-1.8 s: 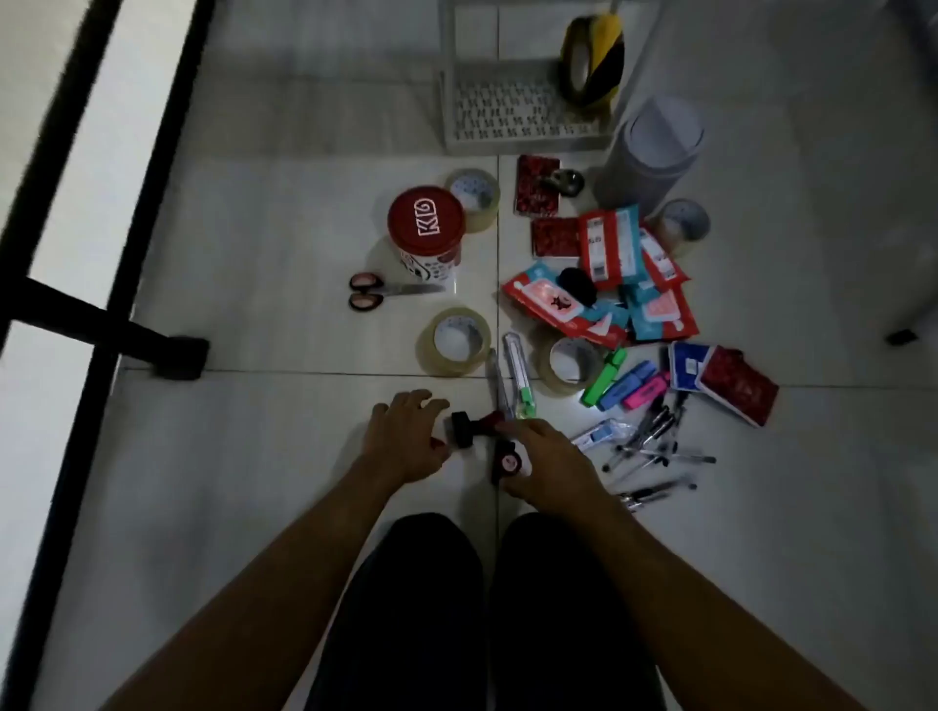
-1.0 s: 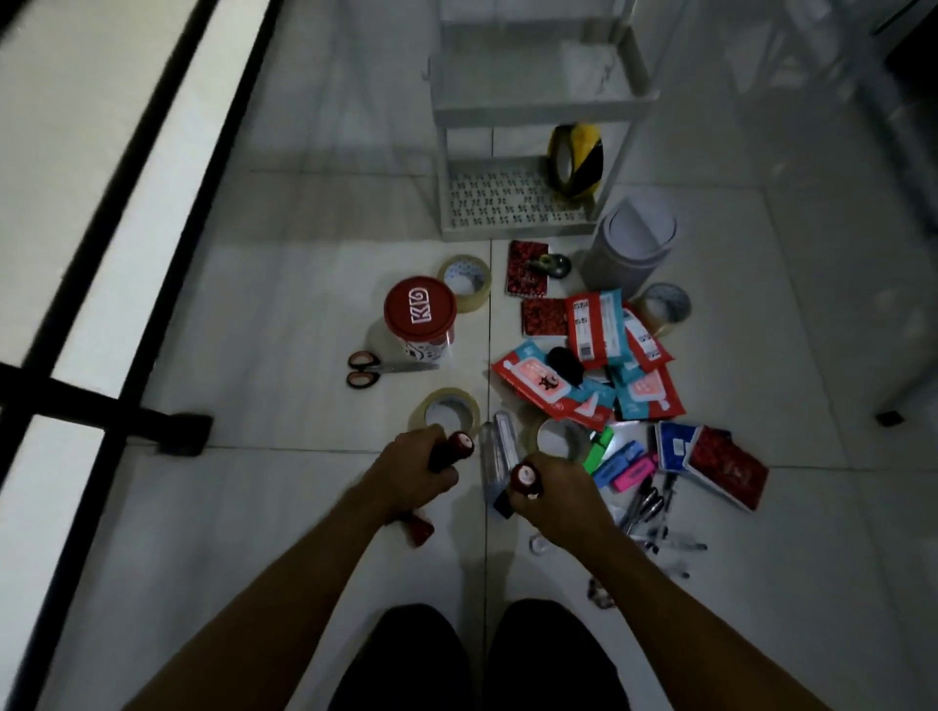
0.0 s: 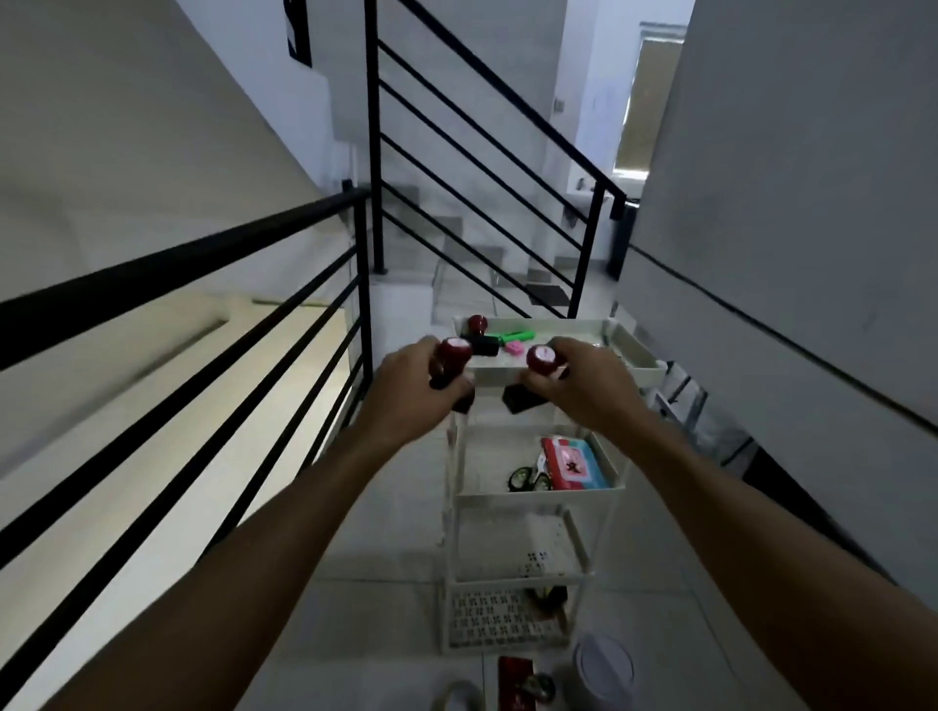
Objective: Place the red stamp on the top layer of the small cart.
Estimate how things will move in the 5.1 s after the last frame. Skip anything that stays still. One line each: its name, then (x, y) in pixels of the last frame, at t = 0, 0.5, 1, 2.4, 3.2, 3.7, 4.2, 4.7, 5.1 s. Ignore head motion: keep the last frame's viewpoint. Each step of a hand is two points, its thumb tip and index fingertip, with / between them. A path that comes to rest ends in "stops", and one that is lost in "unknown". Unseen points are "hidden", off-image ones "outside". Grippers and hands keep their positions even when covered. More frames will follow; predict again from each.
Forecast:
red stamp with black base: (451, 362) (492, 312) (488, 339) stops
red stamp with black base: (535, 371) (546, 307) (500, 320) (483, 332) stops
red stamp with black base: outside outside outside outside outside outside (417, 681) (498, 422) (537, 301)
left hand: (474, 375)/(453, 357) (521, 324)/(487, 314) (512, 345)/(482, 329) (435, 487)/(411, 413) outside outside (398, 687)/(384, 642) (460, 428)/(446, 395) (444, 319)/(446, 304)
right hand: (519, 377)/(531, 360) (524, 304)/(547, 314) (488, 309)/(498, 334) (489, 454)/(516, 390) outside outside (413, 698)/(415, 671) (492, 430)/(487, 403) (536, 306)/(536, 274)

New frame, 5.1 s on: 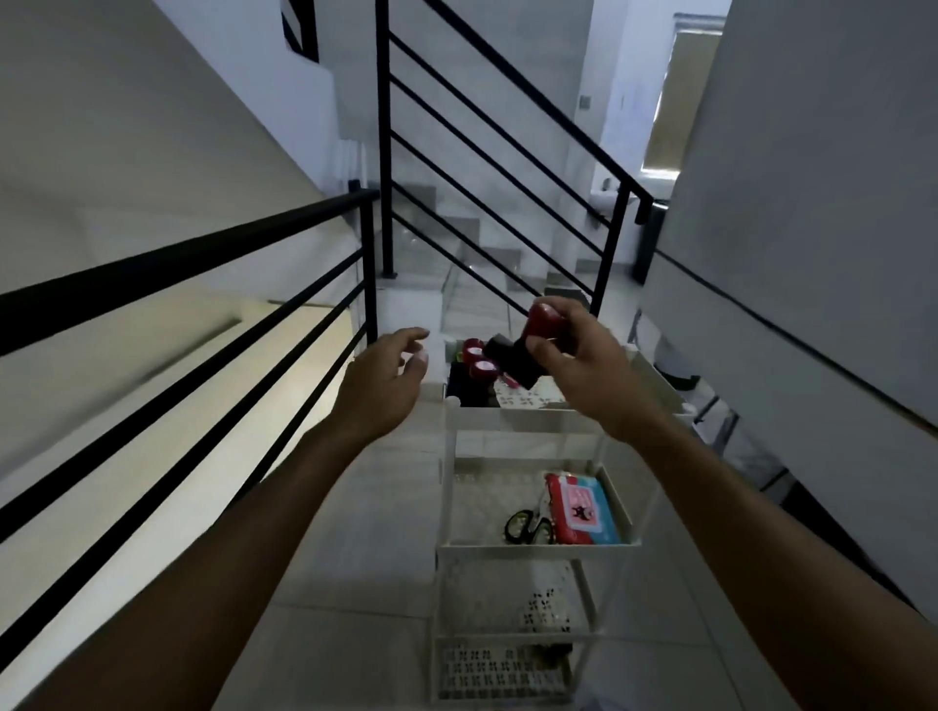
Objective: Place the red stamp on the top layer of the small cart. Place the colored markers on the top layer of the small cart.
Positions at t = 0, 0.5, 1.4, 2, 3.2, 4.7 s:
red stamp with black base: (533, 339) (508, 326) (475, 338) stops
left hand: (423, 353)/(428, 333) (464, 353)/(456, 342) (451, 365)/(466, 334) (435, 363)/(454, 340) outside outside
right hand: (533, 343)/(535, 303) (527, 348)/(510, 299) (489, 383)/(494, 329) (507, 375)/(499, 342) outside outside

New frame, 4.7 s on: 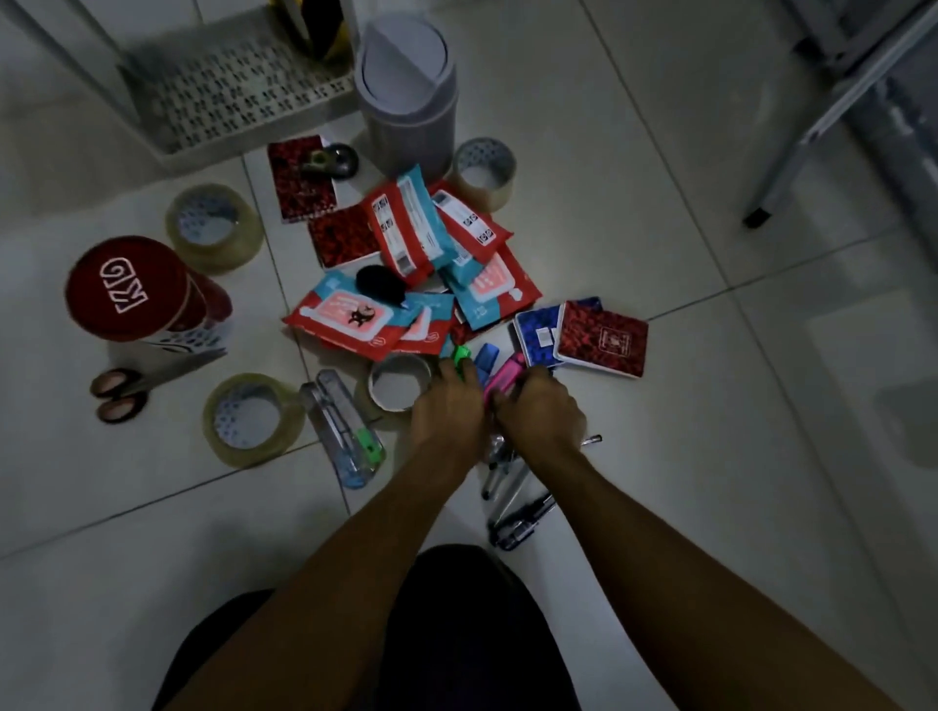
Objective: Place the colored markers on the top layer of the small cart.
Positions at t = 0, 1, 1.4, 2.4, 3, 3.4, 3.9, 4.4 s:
pink highlighter: (504, 377) (486, 321) outside hidden hidden hidden hidden hidden
blue and green highlighters: (475, 361) (429, 339) outside hidden hidden hidden hidden hidden
left hand: (484, 410)/(464, 361) (445, 355)/(432, 329) (267, 74)/(218, 4) unknown
right hand: (498, 384)/(525, 383) (490, 340)/(510, 329) (398, 43)/(439, 26) unknown

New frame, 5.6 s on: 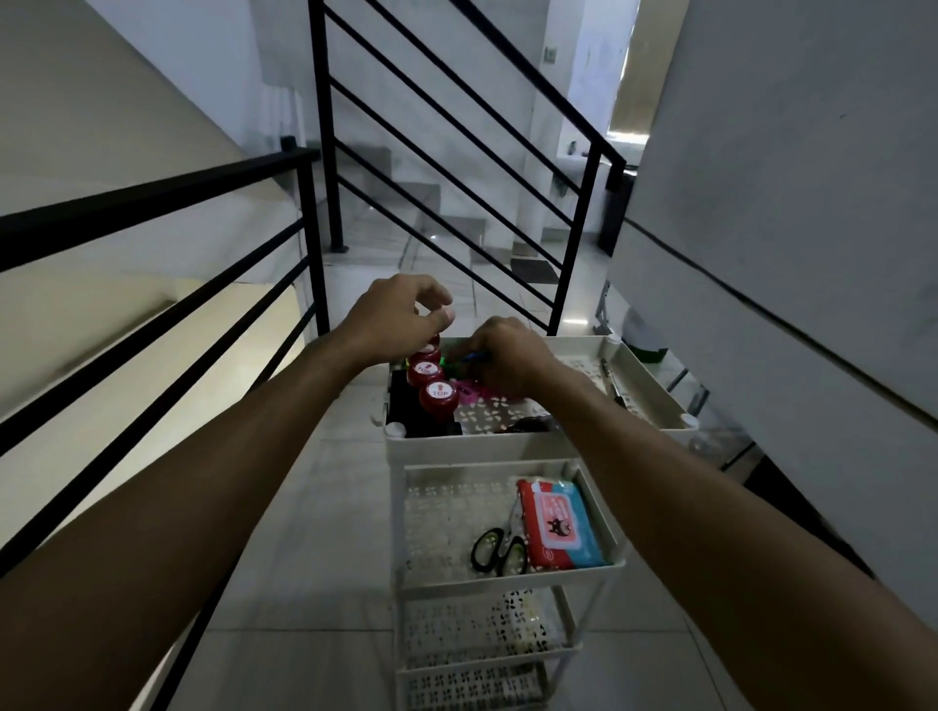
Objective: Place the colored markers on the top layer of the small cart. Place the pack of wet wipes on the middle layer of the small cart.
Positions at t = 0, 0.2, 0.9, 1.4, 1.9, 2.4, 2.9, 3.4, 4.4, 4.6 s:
blue and green highlighters: (466, 361) (461, 358) (510, 366) stops
left hand: (455, 308)/(451, 296) (458, 314)/(456, 303) (490, 328)/(485, 311) (503, 372)/(493, 320) (602, 614)/(566, 516) outside outside outside outside outside
right hand: (462, 364)/(446, 348) (460, 367)/(449, 351) (541, 391)/(551, 350) (532, 386)/(535, 339) (657, 557)/(675, 464) outside outside outside outside outside

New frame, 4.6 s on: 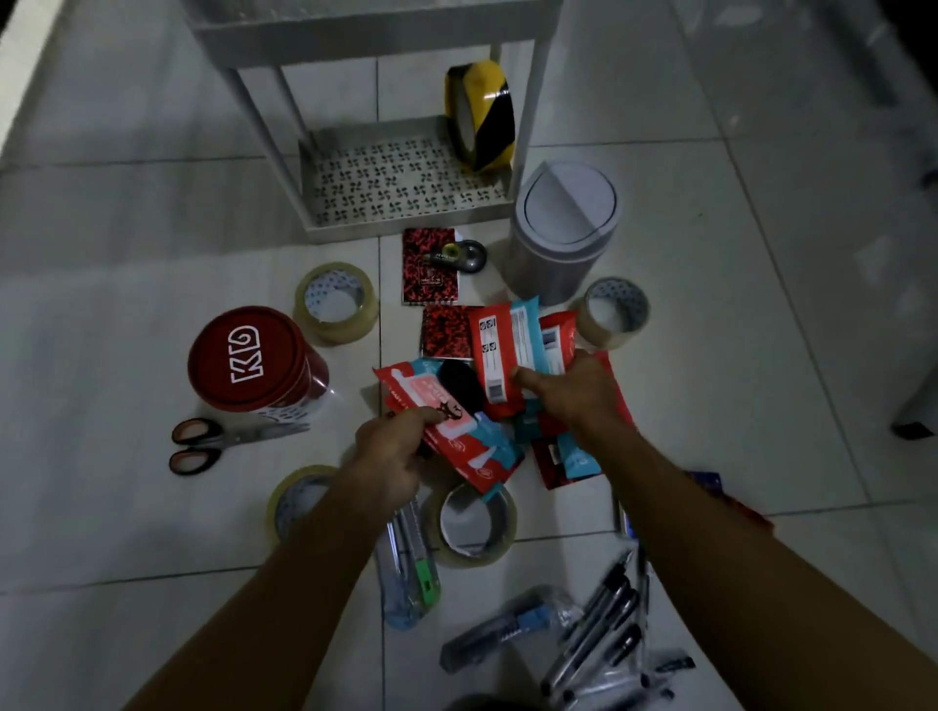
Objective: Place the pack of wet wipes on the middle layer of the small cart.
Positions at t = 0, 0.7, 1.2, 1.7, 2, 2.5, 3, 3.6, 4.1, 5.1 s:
red and teal wet wipes packs, pink lid up: (447, 421) (377, 395) (244, 26) outside outside outside outside stops
red and teal wet wipes packs with barcodes: (519, 355) (525, 356) outside hidden hidden hidden hidden hidden outside outside
left hand: (447, 420)/(432, 414) (359, 414)/(345, 378) outside unknown
right hand: (514, 371)/(545, 359) (545, 383)/(569, 341) outside unknown

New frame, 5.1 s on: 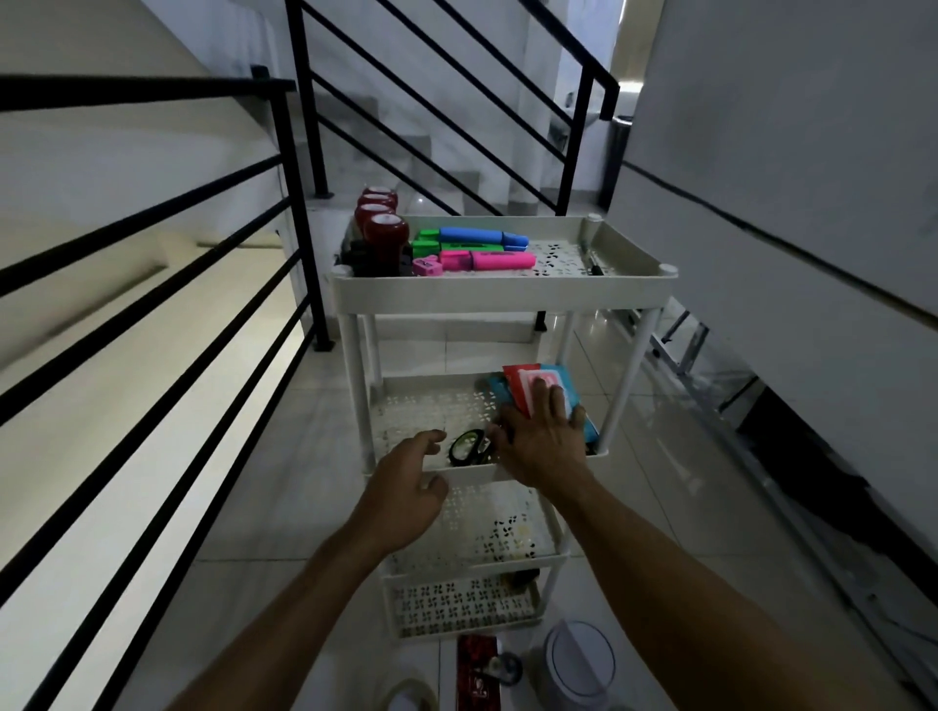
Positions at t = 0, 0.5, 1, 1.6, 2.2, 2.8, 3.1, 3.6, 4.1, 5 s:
single red and teal wet wipes pack: outside outside outside outside outside (550, 629) (545, 452) (538, 379) (556, 401) hidden
left hand: (441, 474)/(443, 428) (483, 565)/(479, 516) outside outside outside outside/(472, 660) (478, 553)/(474, 490) (447, 479)/(450, 427) (482, 538)/(502, 509) outside
right hand: (493, 429)/(501, 395) (527, 554)/(548, 495) outside outside outside outside/(559, 661) (532, 509)/(551, 456) (522, 395)/(542, 377) (530, 473)/(544, 432) outside

